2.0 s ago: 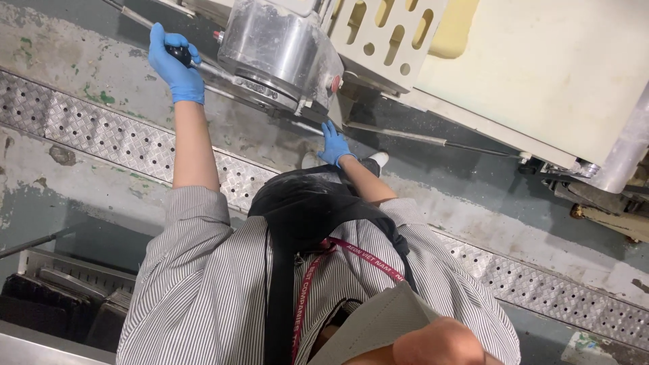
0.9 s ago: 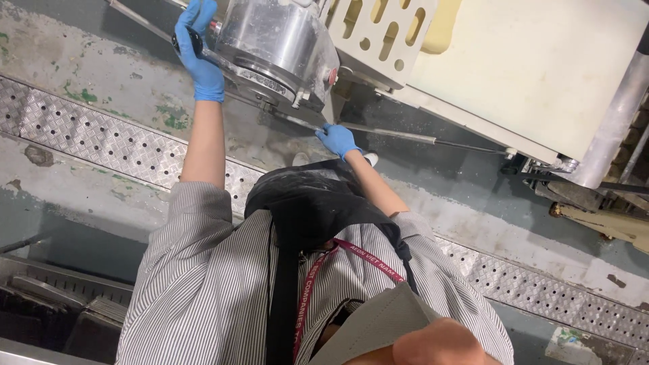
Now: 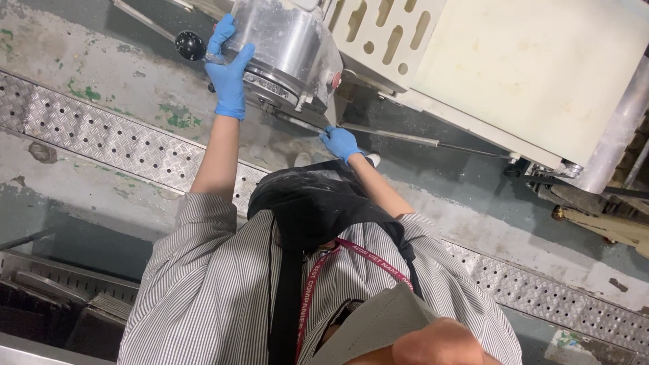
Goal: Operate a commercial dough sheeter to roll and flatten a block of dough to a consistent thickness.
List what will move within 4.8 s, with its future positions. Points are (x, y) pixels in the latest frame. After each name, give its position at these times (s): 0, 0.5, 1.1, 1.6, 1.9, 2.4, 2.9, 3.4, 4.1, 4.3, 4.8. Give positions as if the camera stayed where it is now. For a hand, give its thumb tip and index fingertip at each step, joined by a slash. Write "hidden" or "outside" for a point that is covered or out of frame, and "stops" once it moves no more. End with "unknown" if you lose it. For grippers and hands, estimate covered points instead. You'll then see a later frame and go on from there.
thickness lever with black ball knob: (190, 46) (183, 45) (183, 47) (181, 41) (183, 44) (187, 42) (198, 36) (207, 41) stops
left hand: (253, 48)/(234, 29) (246, 45)/(228, 28) (238, 45)/(227, 30) (240, 41)/(225, 27) (244, 45)/(230, 31) (249, 44)/(236, 31) (256, 39)/(243, 25) (254, 40)/(248, 28) (260, 44)/(246, 36) stops
right hand: (319, 134)/(325, 133) (316, 143)/(324, 129) (311, 149)/(318, 115) (307, 147)/(314, 114) (309, 147)/(316, 115) (311, 148)/(319, 117) (314, 144)/(322, 122) (317, 131)/(326, 129) stops

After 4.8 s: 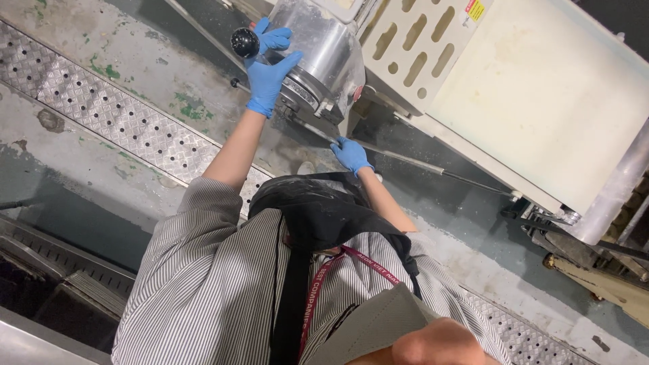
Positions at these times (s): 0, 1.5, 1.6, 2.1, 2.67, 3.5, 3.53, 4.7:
thickness lever with black ball knob: (244, 43) (246, 46) (246, 46) (247, 45) (248, 44) (265, 52) (266, 53) (266, 38)
left hand: (299, 54)/(284, 43) (298, 59)/(285, 44) (297, 58)/(285, 42) (296, 56)/(285, 44) (299, 57)/(287, 43) (299, 51)/(261, 11) (299, 52)/(262, 13) (289, 22)/(291, 36)
right hand: (331, 145)/(338, 140) (321, 157)/(332, 127) (320, 158)/(332, 128) (320, 159)/(334, 127) (322, 158)/(335, 128) (327, 142)/(338, 144) (327, 142)/(338, 144) (330, 136)/(336, 135)

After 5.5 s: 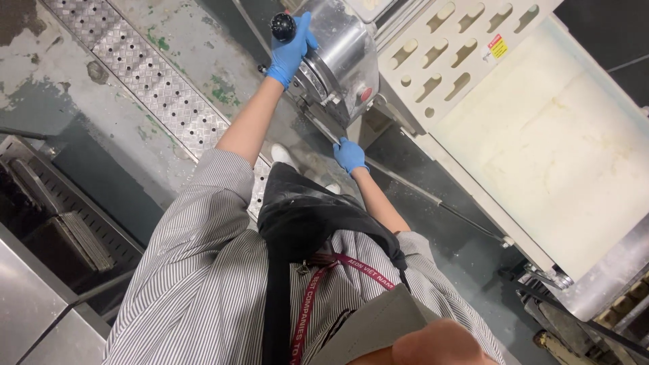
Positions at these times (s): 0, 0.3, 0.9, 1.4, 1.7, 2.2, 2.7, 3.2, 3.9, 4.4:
thickness lever with black ball knob: (284, 27) (284, 23) (290, 32) (293, 33) (293, 33) (296, 35) (295, 33) (299, 29) (308, 35) (309, 32)
left hand: (308, 18)/(310, 36) (309, 11)/(310, 30) (315, 20)/(313, 35) (318, 27)/(315, 26) (321, 34)/(313, 20) (323, 30)/(314, 21) (322, 28)/(316, 21) (324, 23)/(319, 19) (332, 40)/(323, 17) (334, 28)/(326, 16)
right hand: (334, 144)/(340, 143) (330, 143)/(340, 142) (326, 158)/(342, 129) (327, 158)/(343, 129) (328, 158)/(344, 129) (329, 159)/(343, 132) (329, 158)/(343, 132) (330, 153)/(343, 135) (334, 139)/(343, 140) (336, 138)/(343, 133)

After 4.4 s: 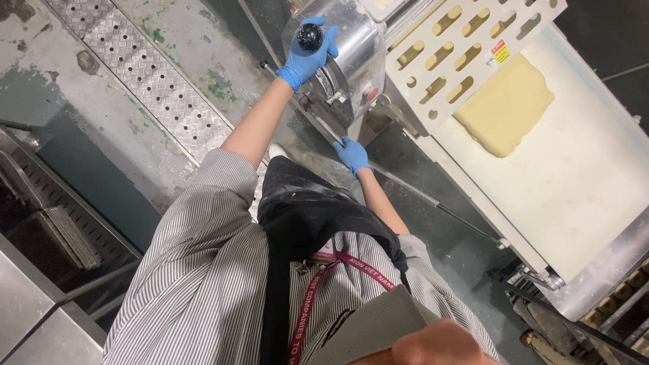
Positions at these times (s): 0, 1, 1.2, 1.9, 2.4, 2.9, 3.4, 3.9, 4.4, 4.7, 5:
thickness lever with black ball knob: (310, 38) (309, 37) (308, 38) (301, 47) (307, 57) (310, 56) (310, 55) stops
left hand: (335, 34)/(327, 22) (333, 33)/(326, 23) (332, 34)/(325, 24) (326, 40)/(316, 30) (333, 61)/(322, 41) (338, 58)/(327, 32) (337, 55)/(326, 34) (338, 54)/(330, 37) (339, 53)/(329, 36) (339, 53)/(331, 39) (336, 48)/(326, 32)
right hand: (334, 142)/(341, 138) (335, 142)/(343, 137) (335, 142)/(342, 138) (325, 163)/(341, 134) (326, 162)/(341, 133) (326, 162)/(342, 134) (325, 162)/(341, 134) (325, 161)/(341, 133) (326, 161)/(341, 133) (325, 160)/(341, 133) (327, 153)/(340, 141)

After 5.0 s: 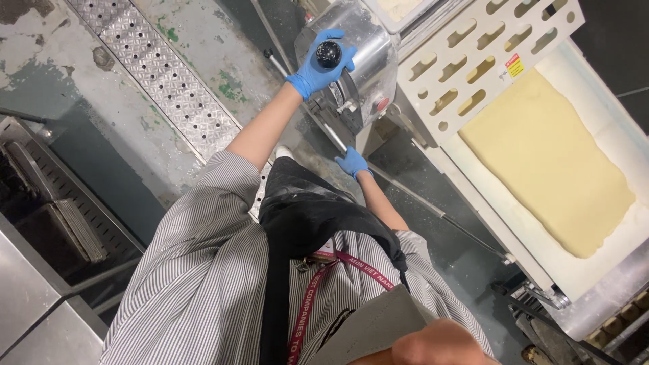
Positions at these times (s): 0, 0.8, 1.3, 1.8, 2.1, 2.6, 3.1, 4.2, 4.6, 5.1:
thickness lever with black ball knob: (329, 54) (334, 59) (336, 57) (336, 58) (336, 58) (335, 58) (334, 59) (335, 71) stops
left hand: (352, 53)/(344, 37) (356, 63)/(347, 40) (355, 70)/(361, 56) (355, 73)/(362, 62) (360, 79)/(362, 59) (358, 79)/(352, 42) (357, 79)/(352, 46) (350, 84)/(358, 85) stops

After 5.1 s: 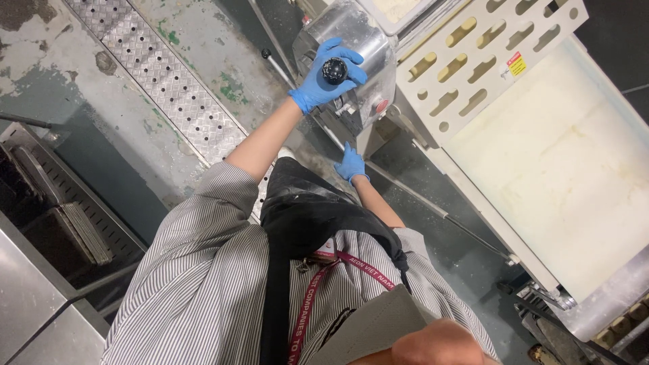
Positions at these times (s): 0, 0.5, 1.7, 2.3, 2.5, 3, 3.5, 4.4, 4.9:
thickness lever with black ball knob: (335, 71) (334, 70) (343, 78) (343, 82) (342, 79) (339, 73) stops
right hand: (334, 164)/(349, 140) (333, 164)/(350, 137) (337, 159)/(351, 142) (340, 152)/(351, 154) stops

